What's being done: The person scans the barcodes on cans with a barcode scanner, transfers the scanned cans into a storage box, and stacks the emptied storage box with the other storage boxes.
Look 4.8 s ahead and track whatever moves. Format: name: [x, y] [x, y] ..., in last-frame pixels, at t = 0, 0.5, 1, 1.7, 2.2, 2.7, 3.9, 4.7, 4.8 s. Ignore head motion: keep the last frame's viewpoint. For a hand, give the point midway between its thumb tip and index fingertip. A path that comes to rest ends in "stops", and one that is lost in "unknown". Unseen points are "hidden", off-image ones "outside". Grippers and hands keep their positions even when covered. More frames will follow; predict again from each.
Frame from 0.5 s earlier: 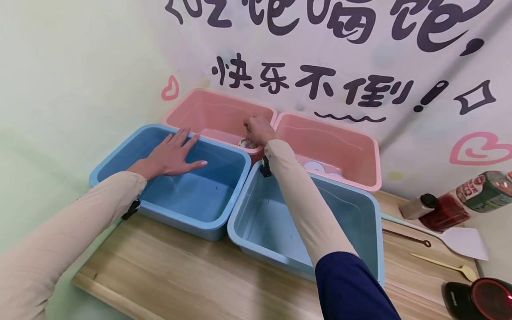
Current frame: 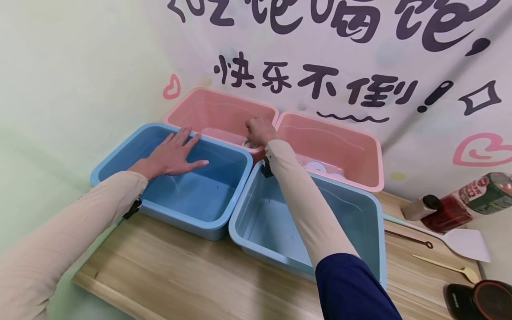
light blue storage box: [304, 222] [304, 222] [304, 222] [304, 222] [304, 222] [304, 222] [316, 227] [326, 233] [326, 233]
right hand: [245, 134] [243, 128] [254, 111] [300, 134] [354, 179] [381, 218] [385, 229] [397, 234] [398, 234]

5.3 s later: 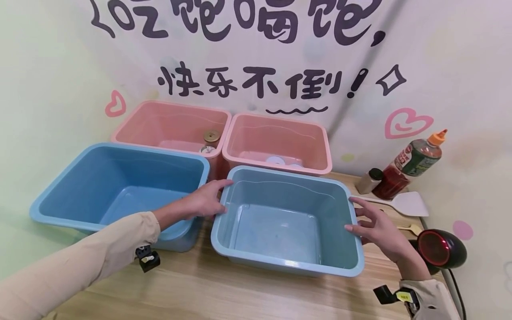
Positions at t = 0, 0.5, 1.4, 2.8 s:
light blue storage box: [287, 222] [289, 223] [299, 206] [177, 158]
left hand: [230, 196] [229, 193] [219, 152] [115, 112]
right hand: [346, 210] [353, 209] [400, 192] [276, 142]

